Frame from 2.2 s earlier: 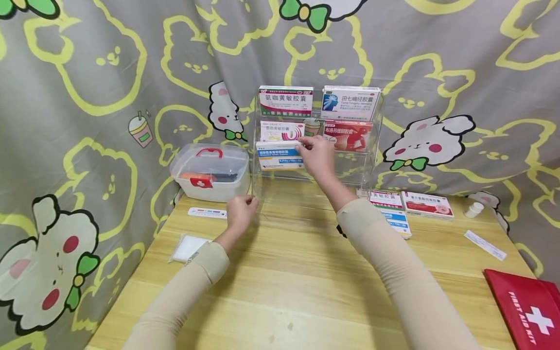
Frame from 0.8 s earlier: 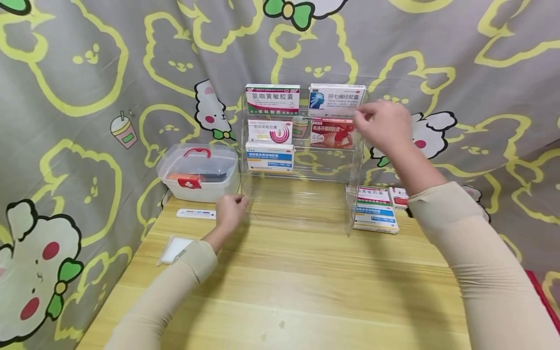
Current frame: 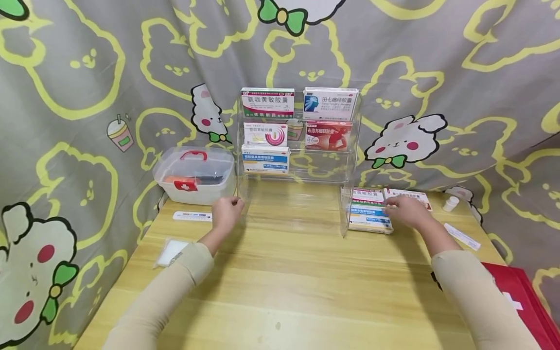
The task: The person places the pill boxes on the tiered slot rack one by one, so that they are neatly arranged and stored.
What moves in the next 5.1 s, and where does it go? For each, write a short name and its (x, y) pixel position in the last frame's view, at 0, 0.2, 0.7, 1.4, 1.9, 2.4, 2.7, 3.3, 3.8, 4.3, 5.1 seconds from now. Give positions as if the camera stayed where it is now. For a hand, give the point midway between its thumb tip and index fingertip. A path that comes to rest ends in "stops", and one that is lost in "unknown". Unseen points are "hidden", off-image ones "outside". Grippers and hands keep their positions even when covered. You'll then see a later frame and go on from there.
blue and white pill box: (370, 218) (368, 218) (367, 218) (372, 225) (377, 226) (394, 192) (398, 166) (349, 144) (325, 145) (321, 155) (320, 159)
right hand: (385, 207) (382, 221) (380, 220) (385, 226) (397, 219) (420, 187) (428, 161) (375, 137) (346, 136) (339, 141) (339, 148)

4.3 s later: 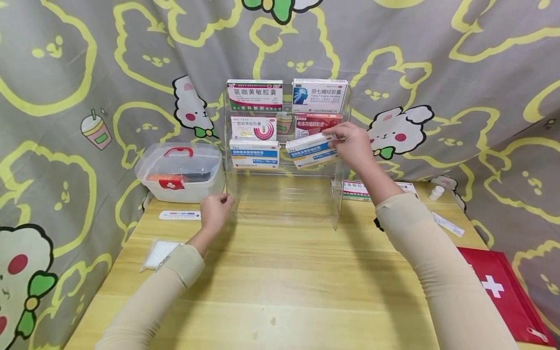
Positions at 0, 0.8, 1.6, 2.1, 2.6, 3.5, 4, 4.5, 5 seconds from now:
blue and white pill box: (312, 150) (313, 153) (322, 155) stops
red and white pill box: (407, 189) (407, 189) (407, 189) (407, 189) (407, 189) (394, 190) (395, 192) (402, 177) (412, 157)
right hand: (330, 135) (329, 142) (337, 142) (399, 134) (416, 178) (409, 199) (413, 196) unknown

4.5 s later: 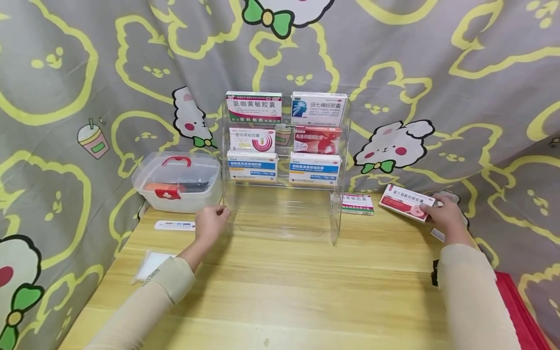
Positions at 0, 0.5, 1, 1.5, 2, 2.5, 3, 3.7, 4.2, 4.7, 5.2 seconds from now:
red and white pill box: (401, 193) (409, 173) (374, 160) (307, 180) (272, 188) (256, 192) (253, 191) (251, 195) stops

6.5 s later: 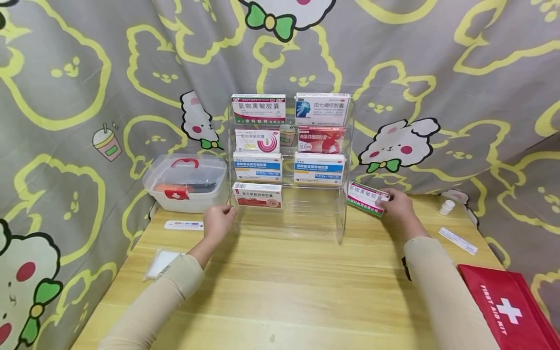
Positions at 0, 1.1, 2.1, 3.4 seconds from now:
white, magenta and green pill box: (367, 198) (384, 158) (317, 187) (311, 195)
right hand: (383, 196) (413, 161) (351, 179) (338, 190)

